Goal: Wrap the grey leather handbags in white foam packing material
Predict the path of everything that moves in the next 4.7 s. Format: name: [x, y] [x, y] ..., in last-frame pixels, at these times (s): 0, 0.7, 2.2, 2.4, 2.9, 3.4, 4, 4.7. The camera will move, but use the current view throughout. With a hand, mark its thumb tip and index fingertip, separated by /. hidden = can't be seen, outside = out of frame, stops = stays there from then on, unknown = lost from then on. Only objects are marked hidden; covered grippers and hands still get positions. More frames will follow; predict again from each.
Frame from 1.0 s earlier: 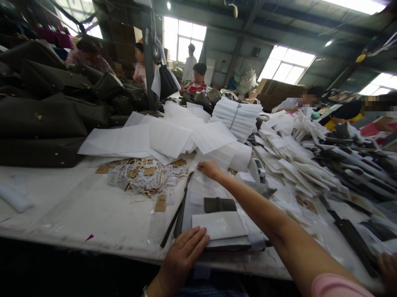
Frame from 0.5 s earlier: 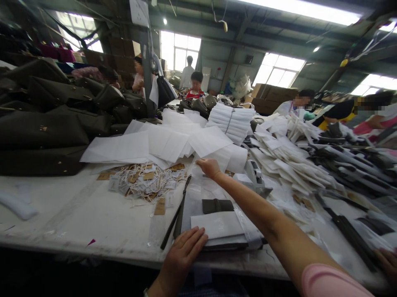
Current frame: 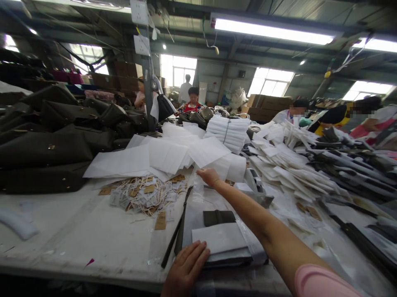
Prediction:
white foam strip: [197, 198] [198, 195] [197, 224] [199, 233] [202, 233] [201, 229] [200, 231] [198, 231]
left hand: [198, 265]/[209, 252] [198, 263]/[209, 250] [196, 263]/[209, 251] [201, 268]/[206, 254] [200, 269]/[200, 256] [198, 269]/[207, 253] stops
right hand: [199, 174]/[198, 175] [196, 174]/[195, 174] [198, 236]/[196, 238] [197, 265]/[194, 262] [205, 276]/[198, 270] [207, 284]/[200, 282] [203, 214]/[204, 218] [197, 211]/[186, 205]

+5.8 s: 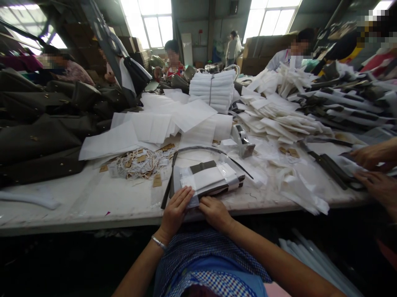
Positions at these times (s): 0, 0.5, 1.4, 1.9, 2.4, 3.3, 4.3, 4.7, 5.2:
white foam strip: [189, 184] [192, 196] [191, 196] [191, 194] [188, 187] [186, 182] stops
piece of clear tape: hidden hidden hidden hidden hidden hidden hidden [254, 141] [258, 152]
right hand: [197, 207]/[200, 210] [202, 221]/[201, 228] [201, 217]/[193, 220] [203, 216]/[194, 219] [195, 190]/[190, 193] [191, 184]/[194, 183] [245, 131]/[245, 139] [261, 139]/[257, 145] [261, 153]/[261, 159]

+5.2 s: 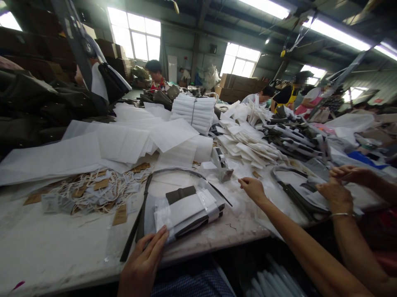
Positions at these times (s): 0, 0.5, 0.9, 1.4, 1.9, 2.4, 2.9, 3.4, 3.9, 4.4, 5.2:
grey leather handbag with white padding: [184, 208] [183, 210] [175, 210] [175, 212] [178, 211] [177, 210] [177, 211] [180, 210] [183, 211] [172, 208] [181, 222]
white foam strip: [163, 217] [162, 219] [161, 219] [161, 223] [162, 222] [163, 220] [163, 219] [163, 218] [164, 220] [153, 233] [155, 264]
piece of clear tape: [236, 177] [232, 181] [171, 213] [163, 222] [164, 221] [164, 215] hidden hidden hidden hidden hidden
left hand: [161, 247]/[169, 230] [161, 249]/[168, 232] [160, 247]/[167, 232] [157, 249]/[167, 233] [158, 250]/[168, 236] [158, 250]/[169, 234] [157, 251]/[168, 236] [155, 253]/[171, 241] [145, 206]/[143, 200] [86, 226]/[118, 192] [152, 220]/[146, 200]
right hand: [239, 179]/[239, 185] [238, 183]/[237, 186] [176, 223]/[186, 217] [164, 223]/[167, 216] [163, 220]/[166, 214] [160, 213]/[164, 202] [160, 222]/[157, 194] [162, 192]/[162, 194] [208, 190]/[210, 185] [205, 179]/[203, 167] [157, 225]/[146, 207]

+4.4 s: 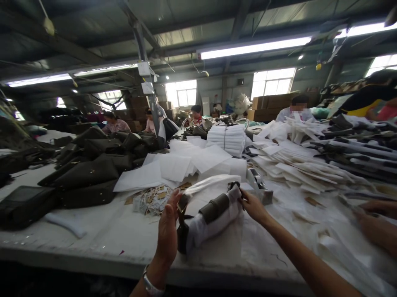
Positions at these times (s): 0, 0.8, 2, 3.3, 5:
grey leather handbag with white padding: [210, 214] [216, 212] [214, 214] [199, 190] [201, 179]
white foam strip: [197, 231] [201, 233] [204, 229] [186, 208] [196, 192]
left hand: [167, 204]/[177, 193] [198, 207]/[193, 197] [192, 206]/[188, 202] [189, 183]/[191, 196] [192, 173]/[193, 180]
right hand: [239, 196]/[236, 186] [202, 203]/[195, 197] [222, 180]/[204, 181] [251, 186]/[238, 202] [243, 164]/[244, 164]

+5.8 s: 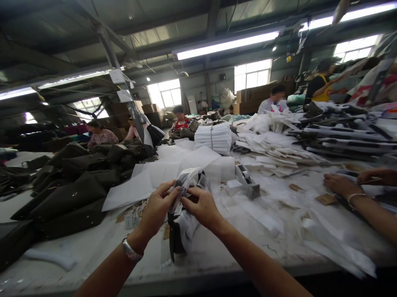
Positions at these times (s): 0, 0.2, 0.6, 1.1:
grey leather handbag with white padding: [185, 210] [189, 212] [192, 207] [194, 210]
right hand: [181, 199]/[181, 199] [184, 190]/[183, 202] [181, 189]/[179, 203] [192, 201]/[190, 195]

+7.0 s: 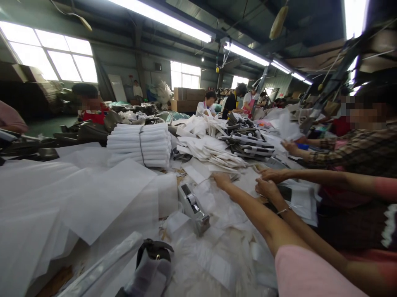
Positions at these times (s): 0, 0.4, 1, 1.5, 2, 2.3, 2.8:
small grey-brown strip: hidden [221, 185] outside hidden hidden hidden hidden

